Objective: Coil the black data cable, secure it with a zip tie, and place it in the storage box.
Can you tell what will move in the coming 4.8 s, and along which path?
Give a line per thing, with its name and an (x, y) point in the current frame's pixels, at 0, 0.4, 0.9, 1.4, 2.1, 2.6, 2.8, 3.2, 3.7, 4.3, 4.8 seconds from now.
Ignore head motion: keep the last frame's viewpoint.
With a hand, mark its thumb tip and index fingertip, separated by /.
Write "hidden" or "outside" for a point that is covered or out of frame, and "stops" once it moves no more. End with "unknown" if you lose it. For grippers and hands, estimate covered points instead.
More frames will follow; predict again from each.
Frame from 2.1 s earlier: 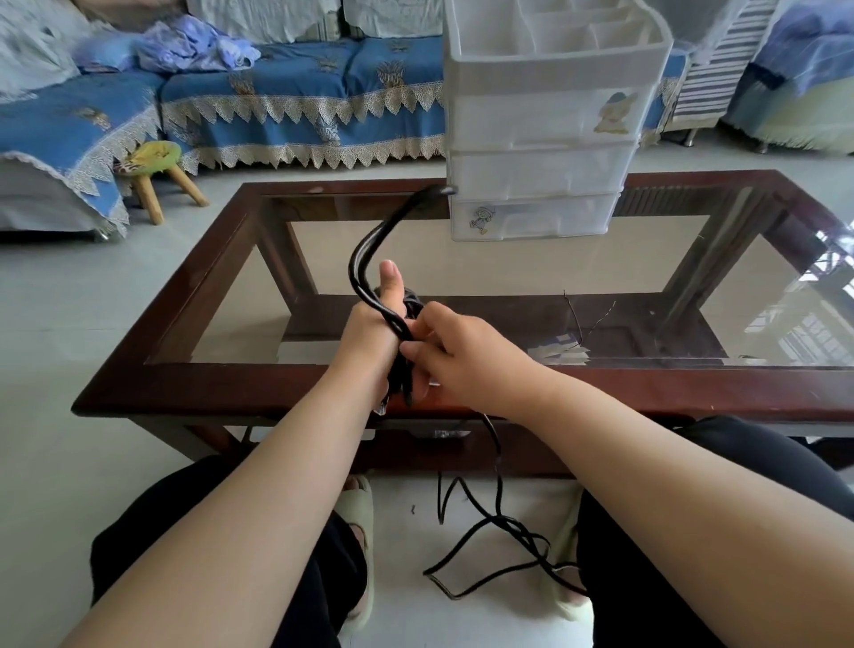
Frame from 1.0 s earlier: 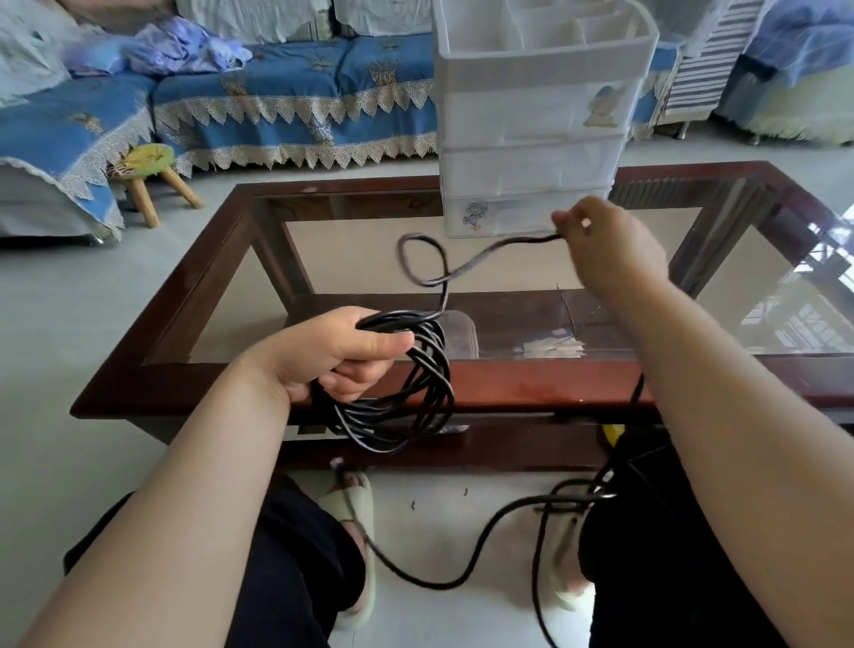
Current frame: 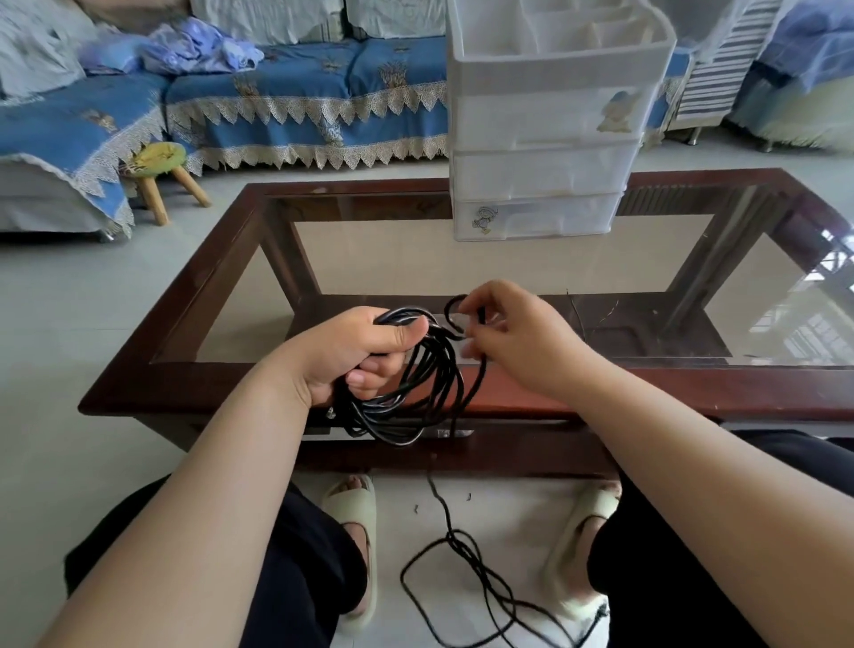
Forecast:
black data cable: (420, 374) (398, 319) (430, 307) (461, 310) (328, 263) (395, 253) (389, 253) (430, 339) (468, 378) (452, 341) (483, 346)
left hand: (431, 322)/(391, 350) (341, 246)/(365, 298) (358, 222)/(375, 274) (401, 237)/(428, 293) (243, 213)/(286, 256) (463, 270)/(426, 275) (456, 283)/(410, 295) (433, 271)/(440, 356) (470, 298)/(445, 350) (431, 277)/(405, 302) (478, 304)/(471, 318)
right hand: (469, 321)/(457, 309) (516, 294)/(531, 308) (451, 353)/(471, 317) (483, 364)/(484, 352) (433, 374)/(454, 380) (431, 373)/(425, 398) (431, 418)/(390, 388) (454, 322)/(451, 316) (464, 256)/(468, 296) (459, 309)/(448, 312) (474, 301)/(500, 316)

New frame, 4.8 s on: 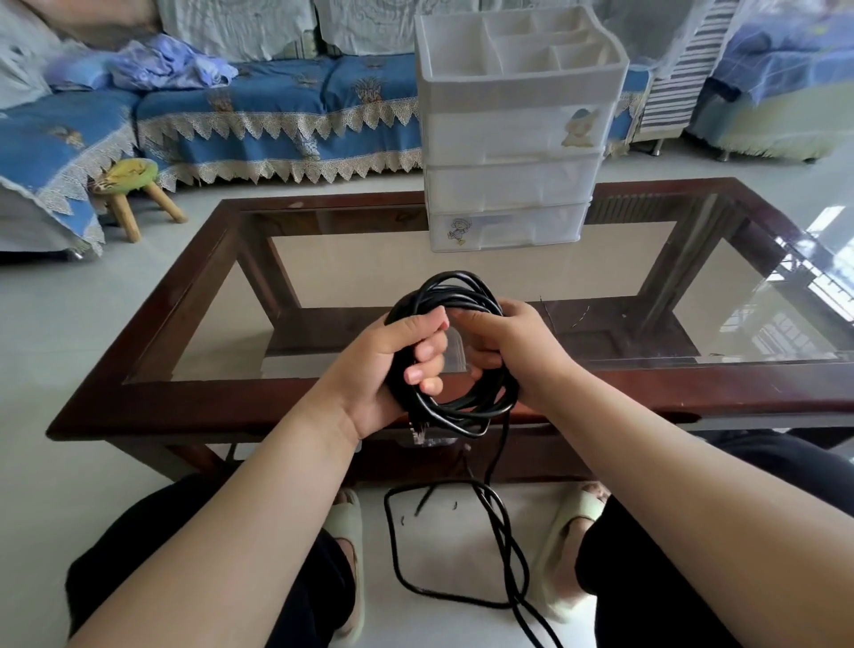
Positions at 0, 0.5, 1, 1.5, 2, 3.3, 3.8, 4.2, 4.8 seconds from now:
black data cable: (456, 354) (455, 353) (353, 291) (348, 269) (278, 258) (357, 347) (428, 382) (380, 308) (317, 290)
left hand: (450, 313)/(444, 327) (421, 283)/(429, 318) (283, 248)/(304, 267) (339, 253)/(354, 281) (307, 242)/(289, 246) (347, 293)/(326, 332) (390, 286)/(396, 353) (289, 240)/(326, 287) (191, 264)/(265, 285)
right hand: (447, 310)/(473, 324) (446, 313)/(443, 339) (438, 393)/(449, 393) (393, 392)/(413, 369) (464, 380)/(421, 373) (470, 390)/(471, 407) (475, 307)/(500, 356) (432, 398)/(444, 418) (427, 398)/(455, 428)

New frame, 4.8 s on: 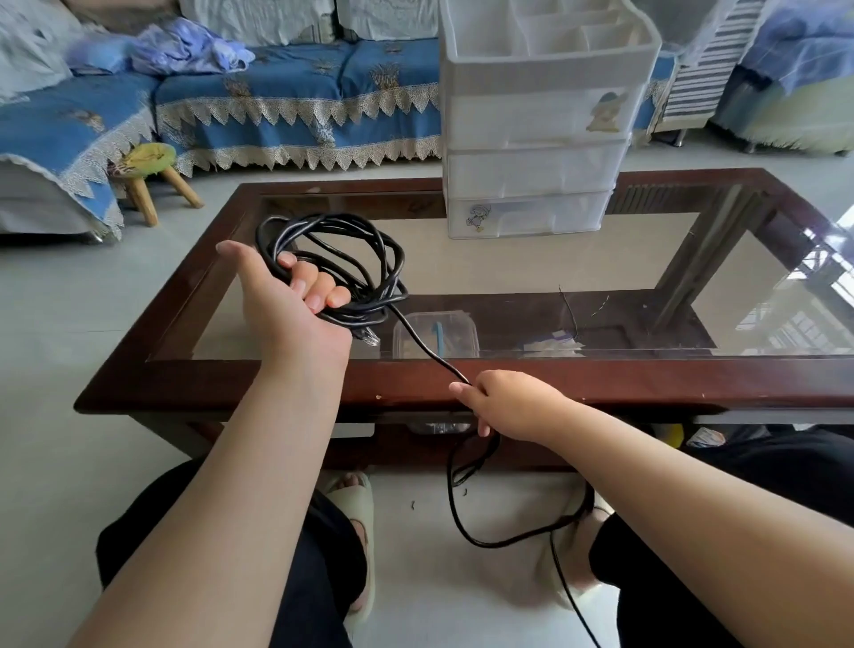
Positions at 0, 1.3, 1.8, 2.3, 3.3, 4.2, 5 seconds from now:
black data cable: (344, 270) (457, 400) (452, 378) (422, 324) (426, 332) (433, 346) (363, 300)
left hand: (225, 240)/(296, 262) (495, 307)/(474, 362) (500, 299)/(468, 361) (469, 309)/(422, 326) (426, 302)/(387, 339) (451, 358)/(430, 353) (392, 313)/(377, 314)
right hand: (448, 382)/(475, 413) (446, 389)/(479, 388) (457, 345)/(463, 338) (526, 313)/(525, 306) (544, 309)/(555, 352) (477, 382)/(478, 363) (492, 375)/(500, 381)

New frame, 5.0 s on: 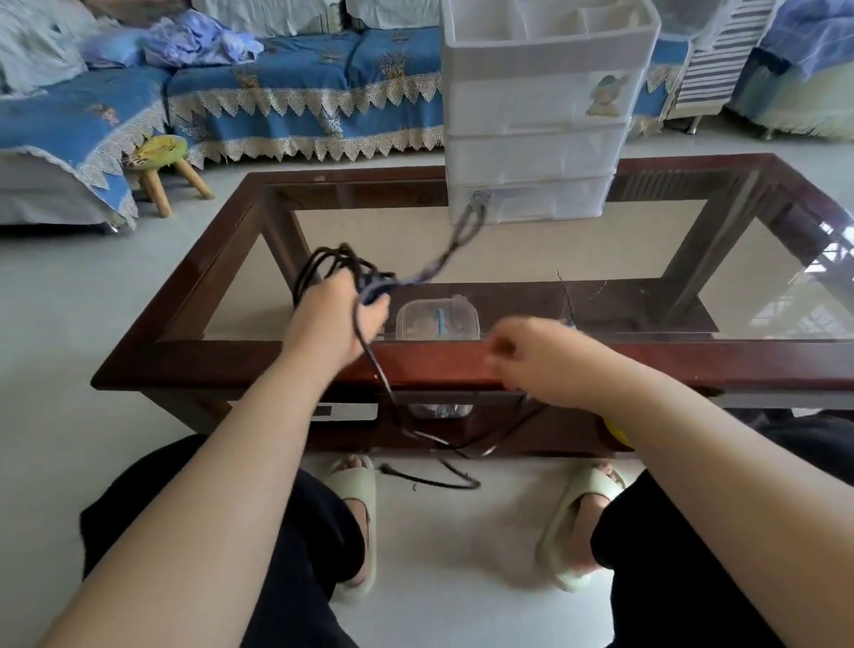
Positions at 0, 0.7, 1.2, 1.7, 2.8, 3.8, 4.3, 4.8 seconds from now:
black data cable: (358, 281) (427, 341) (380, 280) (408, 308) (420, 307) (338, 256) (404, 274) (448, 345)
left hand: (386, 293)/(371, 294) (446, 341)/(423, 347) (337, 213)/(336, 263) (436, 281)/(414, 304) (381, 232)/(379, 282) (262, 204)/(298, 240) (421, 243)/(414, 294) (414, 242)/(458, 307)
right hand: (480, 352)/(488, 358) (496, 253)/(507, 271) (466, 388)/(475, 413) (460, 279)/(454, 290) (517, 237)/(490, 261) (428, 378)/(438, 382) (410, 340)/(422, 339) (412, 284)/(446, 279)

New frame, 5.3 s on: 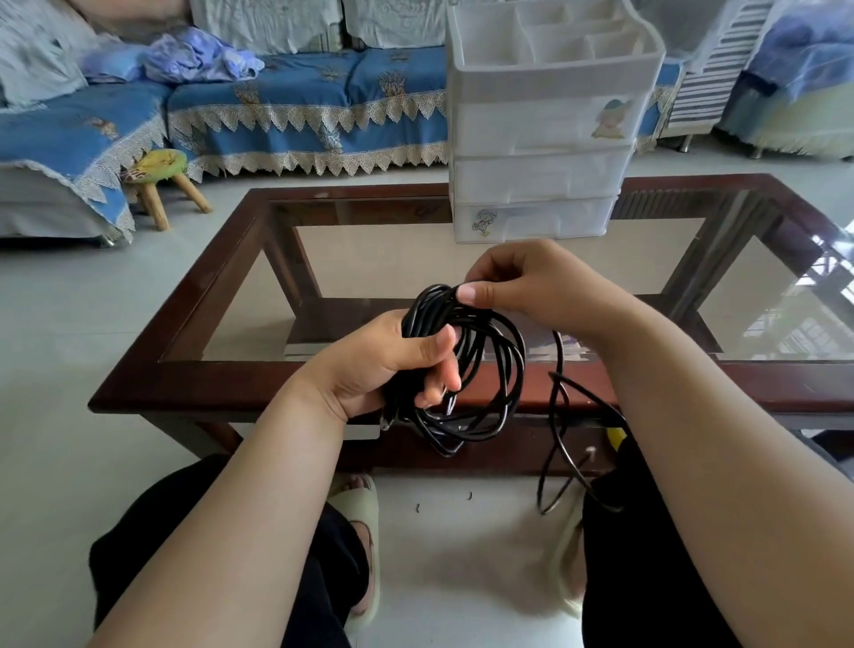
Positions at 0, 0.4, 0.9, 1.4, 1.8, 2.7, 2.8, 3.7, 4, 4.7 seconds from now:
black data cable: (467, 370) (446, 338) (313, 268) (306, 274) (293, 266) (428, 340) (445, 366) (432, 368) (414, 308) (356, 282)
left hand: (464, 335)/(458, 362) (390, 263)/(399, 302) (239, 240)/(253, 278) (228, 244)/(261, 281) (232, 227)/(270, 261) (423, 289)/(434, 356) (444, 299)/(445, 371) (428, 332)/(399, 379) (351, 245)/(364, 287) (279, 254)/(307, 284)
right hand: (451, 293)/(466, 296) (453, 267)/(471, 321) (436, 328)/(418, 311) (500, 264)/(493, 253) (441, 388)/(430, 366) (444, 344)/(442, 333) (449, 338)/(445, 318) (457, 263)/(492, 313) (492, 289)/(517, 305) (466, 332)/(460, 320)

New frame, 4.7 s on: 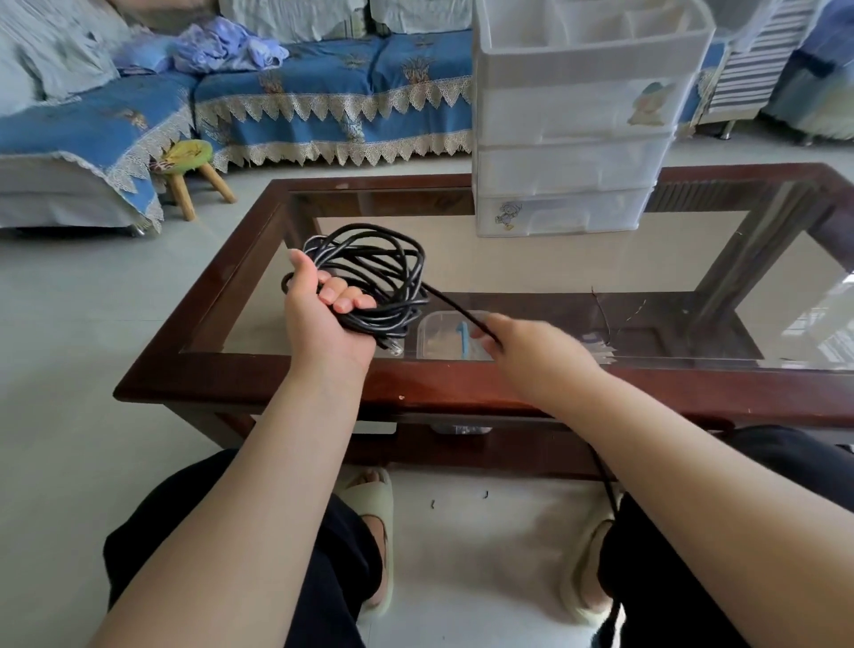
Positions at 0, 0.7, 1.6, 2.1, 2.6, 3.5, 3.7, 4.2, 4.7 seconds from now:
black data cable: (374, 278) (346, 269) (474, 375) (458, 362) (465, 326) (461, 309) (460, 304) (473, 307) (460, 309)
left hand: (295, 249)/(322, 280) (321, 231)/(343, 266) (441, 271)/(511, 321) (479, 316)/(447, 361) (409, 248)/(413, 299) (399, 240)/(415, 287) (401, 237)/(416, 285) (448, 242)/(438, 293) (449, 245)/(425, 316)
right hand: (486, 331)/(480, 319) (434, 393)/(419, 404) (476, 289)/(453, 308) (555, 207)/(523, 224) (501, 286)/(506, 311) (496, 291)/(479, 299) (492, 295)/(489, 297) (523, 303)/(511, 298) (464, 344)/(464, 330)

